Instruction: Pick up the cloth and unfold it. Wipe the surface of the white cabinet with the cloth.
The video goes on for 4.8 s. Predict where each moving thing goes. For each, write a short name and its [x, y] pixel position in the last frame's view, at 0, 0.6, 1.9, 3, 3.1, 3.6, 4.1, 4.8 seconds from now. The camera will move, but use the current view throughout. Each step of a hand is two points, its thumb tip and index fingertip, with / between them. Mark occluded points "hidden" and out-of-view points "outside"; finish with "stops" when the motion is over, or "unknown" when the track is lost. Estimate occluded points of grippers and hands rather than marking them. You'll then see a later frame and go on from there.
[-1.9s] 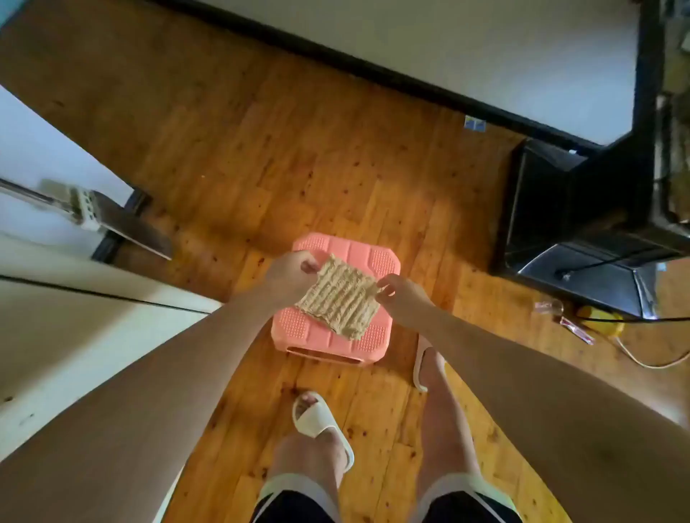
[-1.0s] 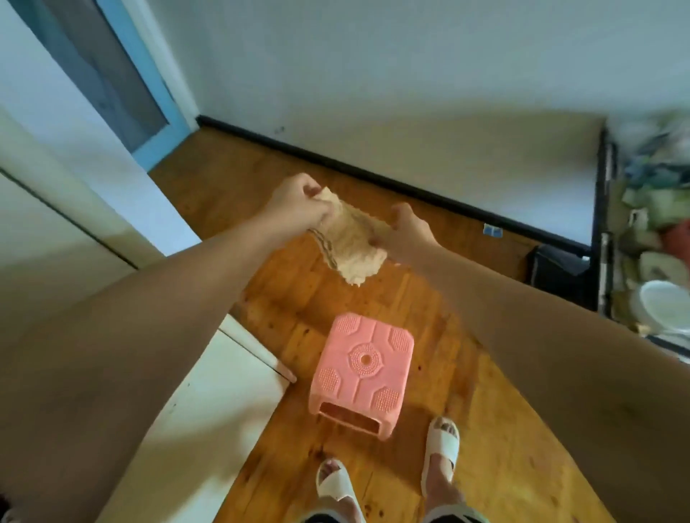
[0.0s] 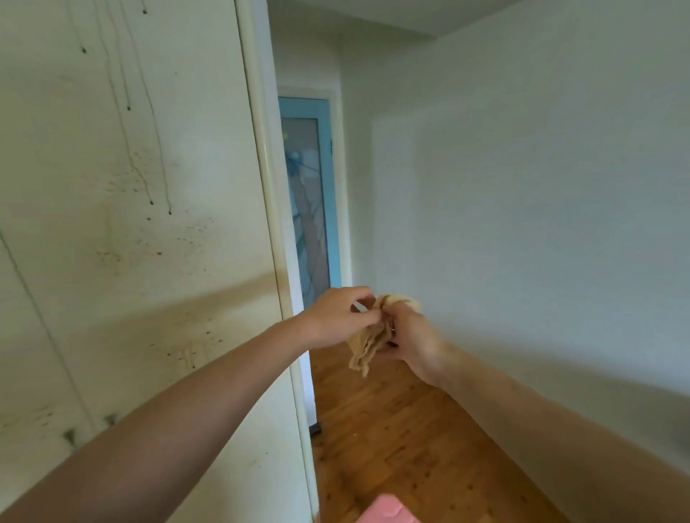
tan cleaning cloth: [375, 332] [172, 482] [131, 263] [185, 210] [182, 198] [160, 67] outside outside
left hand: [383, 311]/[381, 314] [56, 474]/[48, 492] [32, 230]/[28, 218] [186, 210]/[164, 179] [185, 198]/[160, 163] [163, 62]/[130, 5] outside outside
right hand: [388, 305]/[362, 318] [231, 384]/[239, 392] [223, 209]/[203, 200] [206, 194]/[219, 159] [204, 181]/[216, 145] [182, 46]/[196, 3] outside outside

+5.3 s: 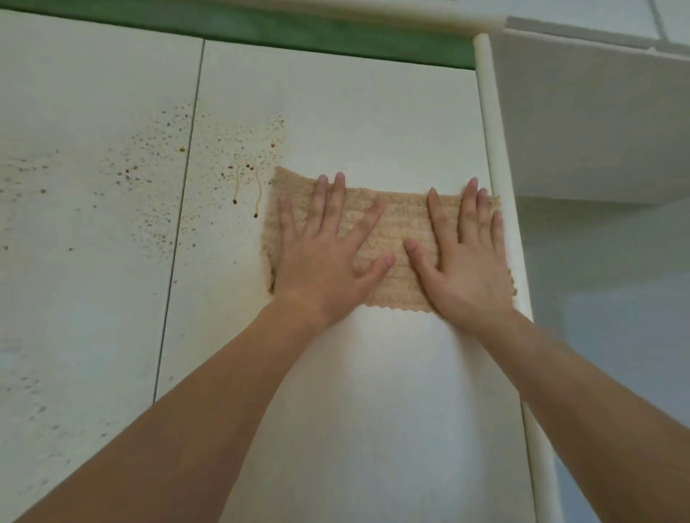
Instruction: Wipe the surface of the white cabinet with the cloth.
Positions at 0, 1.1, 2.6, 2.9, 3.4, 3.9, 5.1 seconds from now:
tan cleaning cloth: [388, 248] outside [285, 165] [259, 263] outside outside [165, 77]
left hand: [392, 252]/[378, 192] outside/[291, 508] [264, 157]/[253, 106] [236, 263]/[226, 201] outside outside [129, 53]/[115, 11]
right hand: [413, 239]/[437, 190] outside/[394, 470] [304, 150]/[329, 106] [290, 255]/[320, 203] outside outside/[218, 520] [175, 56]/[211, 15]

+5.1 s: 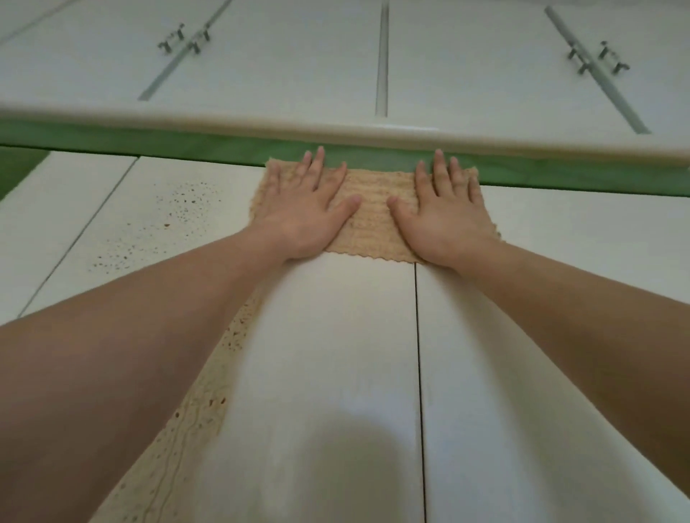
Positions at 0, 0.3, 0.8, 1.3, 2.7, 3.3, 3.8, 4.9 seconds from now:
tan cleaning cloth: [373, 212] [343, 220] [262, 384] outside [210, 245] [206, 197] [74, 388] hidden
left hand: [356, 195]/[340, 161] [324, 202]/[311, 165] [227, 369]/[219, 296] outside [167, 228]/[178, 191] [172, 183]/[176, 152] [17, 389]/[41, 317] unknown
right hand: [395, 196]/[423, 160] [362, 203]/[391, 168] [295, 360]/[338, 295] outside [225, 225]/[269, 183] [214, 180]/[250, 144] [109, 361]/[163, 290] unknown

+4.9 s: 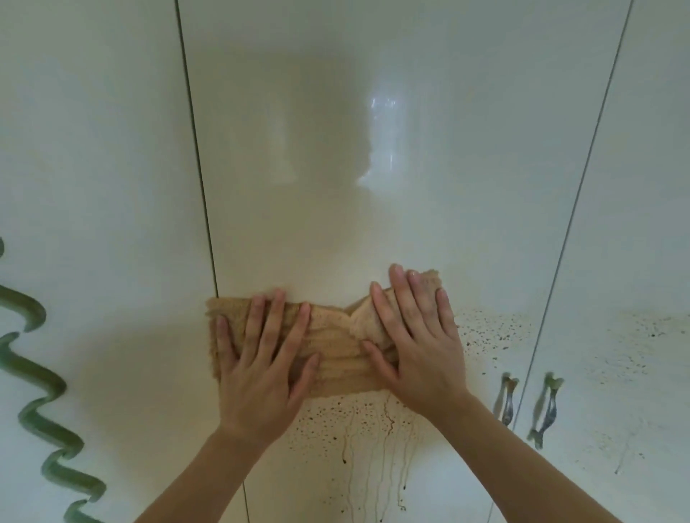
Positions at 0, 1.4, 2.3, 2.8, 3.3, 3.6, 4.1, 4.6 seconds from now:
tan cleaning cloth: [334, 345] [670, 206] outside outside outside outside hidden outside
left hand: [313, 350]/[300, 300] [647, 222]/[658, 158] outside unknown
right hand: [368, 329]/[382, 277] outside outside unknown

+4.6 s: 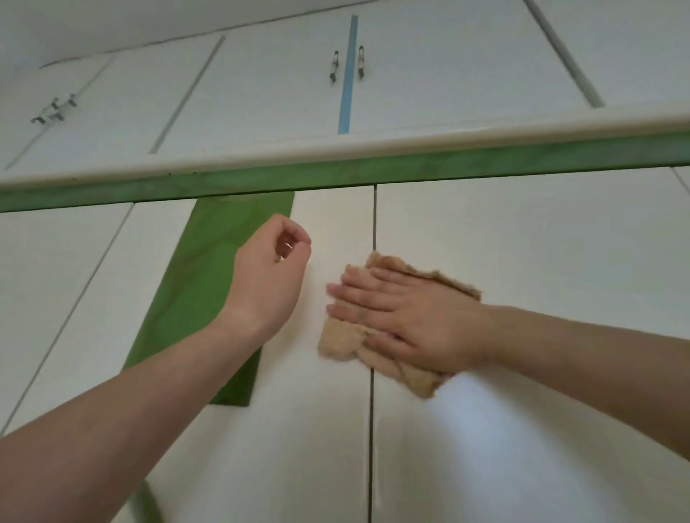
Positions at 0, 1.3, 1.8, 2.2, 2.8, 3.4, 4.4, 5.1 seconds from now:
tan cleaning cloth: [397, 324] [526, 255] outside outside outside outside outside outside
left hand: [300, 244]/[310, 244] [389, 297]/[402, 303] [508, 289]/[521, 295] [653, 246]/[662, 250] [678, 236]/outside [667, 234]/[676, 242] outside outside
right hand: [365, 336]/[329, 306] [480, 236]/[493, 198] [656, 214]/[663, 180] outside outside outside outside outside

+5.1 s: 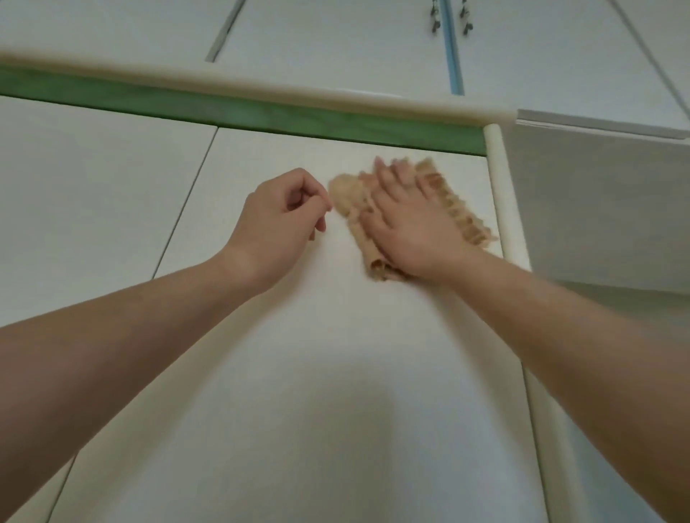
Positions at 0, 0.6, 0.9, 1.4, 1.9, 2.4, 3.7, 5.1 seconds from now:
tan cleaning cloth: [408, 218] [443, 286] [494, 312] outside outside outside [427, 417] outside
left hand: [315, 204]/[325, 210] [311, 225]/[326, 231] [322, 287]/[341, 291] [202, 434]/[220, 445] [359, 445]/[380, 452] [369, 445]/[392, 448] [163, 487]/[190, 489] outside
right hand: [365, 204]/[368, 166] [401, 300]/[381, 242] [449, 320]/[424, 263] outside/[349, 495] outside outside [368, 417]/[361, 343] outside

